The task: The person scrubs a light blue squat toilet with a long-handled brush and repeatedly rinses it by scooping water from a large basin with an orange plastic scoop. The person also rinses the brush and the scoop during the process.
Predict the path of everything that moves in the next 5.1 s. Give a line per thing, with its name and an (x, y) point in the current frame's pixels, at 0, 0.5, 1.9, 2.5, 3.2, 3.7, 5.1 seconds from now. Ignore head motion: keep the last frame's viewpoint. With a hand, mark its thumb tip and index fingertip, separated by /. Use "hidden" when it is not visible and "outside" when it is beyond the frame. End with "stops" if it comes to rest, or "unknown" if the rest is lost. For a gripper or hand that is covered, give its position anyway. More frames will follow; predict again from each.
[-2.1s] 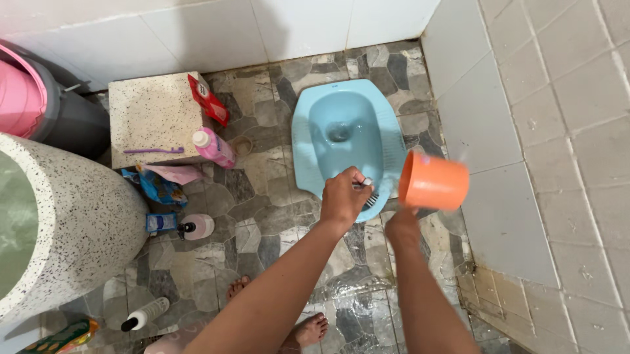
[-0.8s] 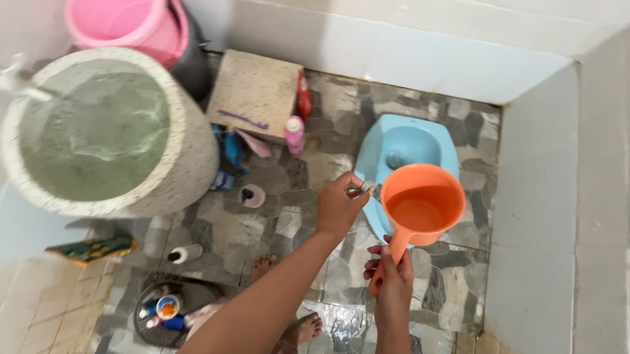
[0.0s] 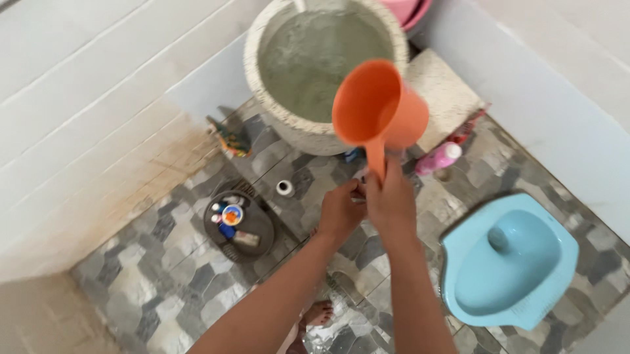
orange plastic scoop: (379, 110) (323, 82) (551, 314) (506, 335) (515, 328) outside (610, 345)
long-handled gray toilet brush: (360, 193) (324, 194) (516, 244) (568, 285) (570, 287) (586, 297) (596, 307)
left hand: (372, 200)/(366, 195) (330, 194)/(322, 196) (481, 236)/(471, 235) (527, 271)/(516, 269) (524, 275)/(515, 272) (539, 286)/(528, 283) (559, 291)/(549, 287)
right hand: (370, 168)/(377, 164) (320, 120)/(325, 111) outside outside (518, 343)/(511, 348) outside (554, 352)/outside

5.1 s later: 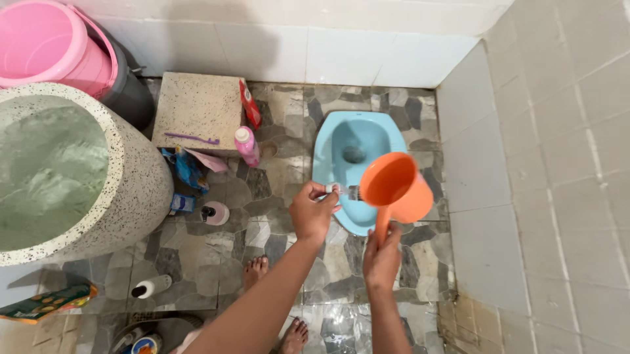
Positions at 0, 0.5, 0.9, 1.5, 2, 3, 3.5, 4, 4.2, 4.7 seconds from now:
orange plastic scoop: (395, 191) (412, 206) (417, 179) (437, 123) (449, 92) (456, 77) (443, 76) (395, 78) (355, 87) (116, 207)
long-handled gray toilet brush: (341, 191) (358, 184) (378, 148) (420, 88) (431, 76) (460, 32) (448, 59) stops
left hand: (337, 190)/(331, 193) (365, 174)/(357, 175) (401, 129)/(389, 133) (452, 21)/(442, 32) (463, 18)/(454, 27) (464, 50)/(466, 46) (395, 72)/(400, 67) (340, 118)/(353, 121) (301, 120)/(317, 114) (89, 280)/(114, 263)
right hand: (374, 229)/(387, 225) (398, 238)/(402, 238) (419, 198)/(407, 197) (429, 124)/(421, 116) (441, 99)/(431, 91) (442, 84)/(433, 85) (416, 94)/(410, 94) (360, 106)/(355, 100) (322, 125)/(317, 119) (99, 304)/(100, 282)

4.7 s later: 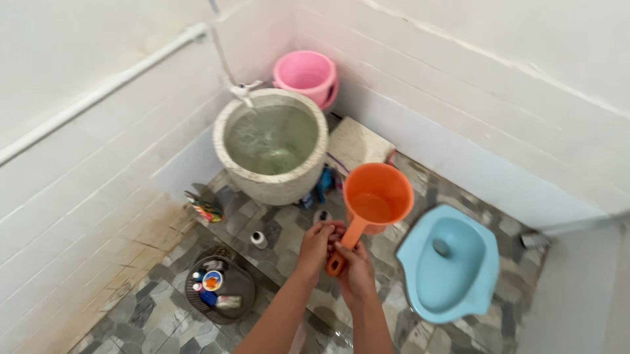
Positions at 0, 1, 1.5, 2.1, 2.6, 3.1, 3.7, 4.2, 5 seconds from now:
orange plastic scoop: (375, 203) (285, 158) (292, 137) (384, 238) (415, 246) (428, 243) (404, 256) (486, 247) (443, 306)
left hand: (330, 226)/(341, 226) (265, 185)/(266, 178) (278, 200)/(285, 199) (345, 254)/(350, 252) (400, 256)/(402, 247) (398, 259)/(402, 250) (403, 259)/(407, 247) (424, 271)/(430, 260) (438, 305)/(445, 293)
right hand: (340, 241)/(339, 231) (280, 187)/(283, 189) (285, 165)/(288, 177) (364, 272)/(362, 284) (414, 251)/(413, 258) (418, 257)/(414, 268) (418, 252)/(421, 256) (486, 255)/(479, 252) (467, 301)/(464, 301)

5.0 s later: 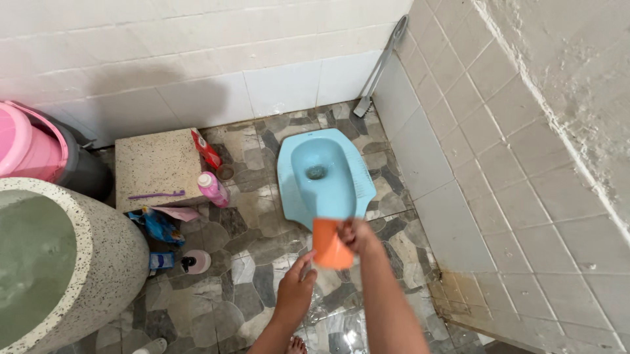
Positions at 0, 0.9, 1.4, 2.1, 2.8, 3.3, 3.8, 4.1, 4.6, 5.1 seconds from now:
orange plastic scoop: (333, 243) (372, 302) (407, 233) (395, 284) (96, 242) (1, 272) outside outside (37, 274) (135, 206)
left hand: (314, 272)/(313, 251) (348, 293)/(351, 273) (366, 291)/(367, 269) (337, 306)/(339, 284) (110, 329)/(121, 305) (3, 353)/(2, 338) outside/(10, 339) (15, 351)/(18, 333) (79, 342)/(85, 324) (126, 288)/(131, 269)
right hand: (345, 220)/(342, 223) (367, 311)/(364, 312) (388, 223)/(385, 218) (342, 304)/(359, 298) (117, 332)/(124, 311) (46, 309)/(42, 292) (22, 314)/(38, 308) outside/(14, 335) (75, 328)/(87, 341) (143, 206)/(148, 212)

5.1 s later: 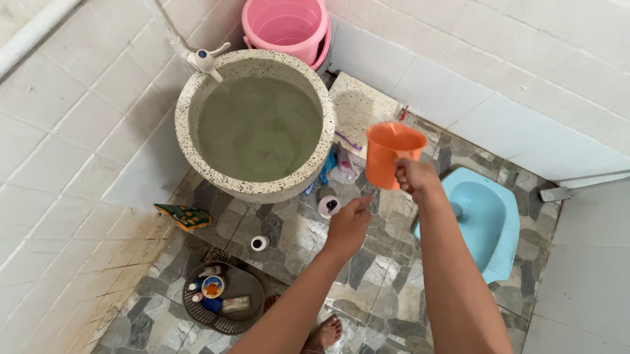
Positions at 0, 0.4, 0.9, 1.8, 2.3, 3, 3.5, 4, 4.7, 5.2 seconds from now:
orange plastic scoop: (394, 155) (407, 162) (437, 263) (464, 271) (430, 271) (358, 128) (385, 76) (375, 115) (407, 61) (385, 109)
left hand: (365, 214)/(369, 201) (368, 223)/(371, 211) (401, 259)/(402, 251) (426, 277)/(428, 264) (427, 270)/(427, 253) (358, 127)/(353, 120) (384, 90)/(381, 84) (392, 73)/(387, 74) (392, 61)/(388, 59) (401, 59)/(395, 53)
right hand: (397, 160)/(400, 168) (414, 187)/(414, 196) (435, 295)/(435, 307) (458, 299)/(453, 309) (431, 298)/(429, 310) (358, 130)/(356, 142) (392, 100)/(385, 110) (379, 120)/(375, 127) (413, 83)/(397, 93) (387, 98)/(386, 98)

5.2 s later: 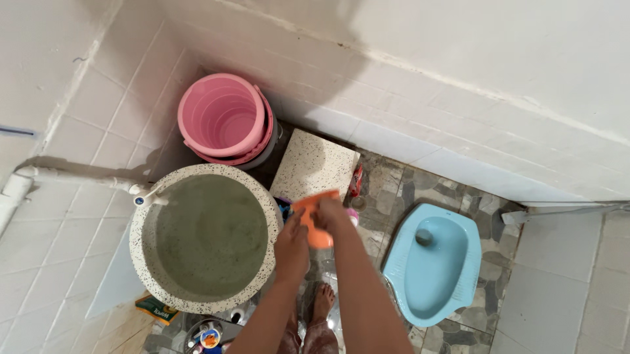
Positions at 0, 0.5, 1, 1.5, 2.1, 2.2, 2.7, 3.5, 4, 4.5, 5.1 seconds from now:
orange plastic scoop: (317, 216) (328, 204) (340, 233) (359, 200) (212, 236) (189, 240) (206, 225) (189, 231) (263, 164) (331, 190) (335, 225)
left hand: (304, 224)/(303, 206) (294, 232)/(297, 217) (303, 240)/(306, 227) (288, 240)/(294, 224) (229, 284)/(233, 272) (213, 285)/(217, 274) (199, 260)/(193, 250) (192, 273)/(199, 270) (248, 235)/(254, 228) (294, 237)/(300, 225) (315, 249)/(321, 235)
right hand: (319, 203)/(317, 205) (324, 201)/(323, 209) (321, 231)/(320, 232) (320, 226)/(333, 214) (242, 299)/(238, 282) (222, 293)/(225, 279) (227, 267)/(229, 247) (203, 277)/(214, 288) (265, 171)/(271, 179) (328, 202)/(326, 211) (339, 241)/(327, 246)

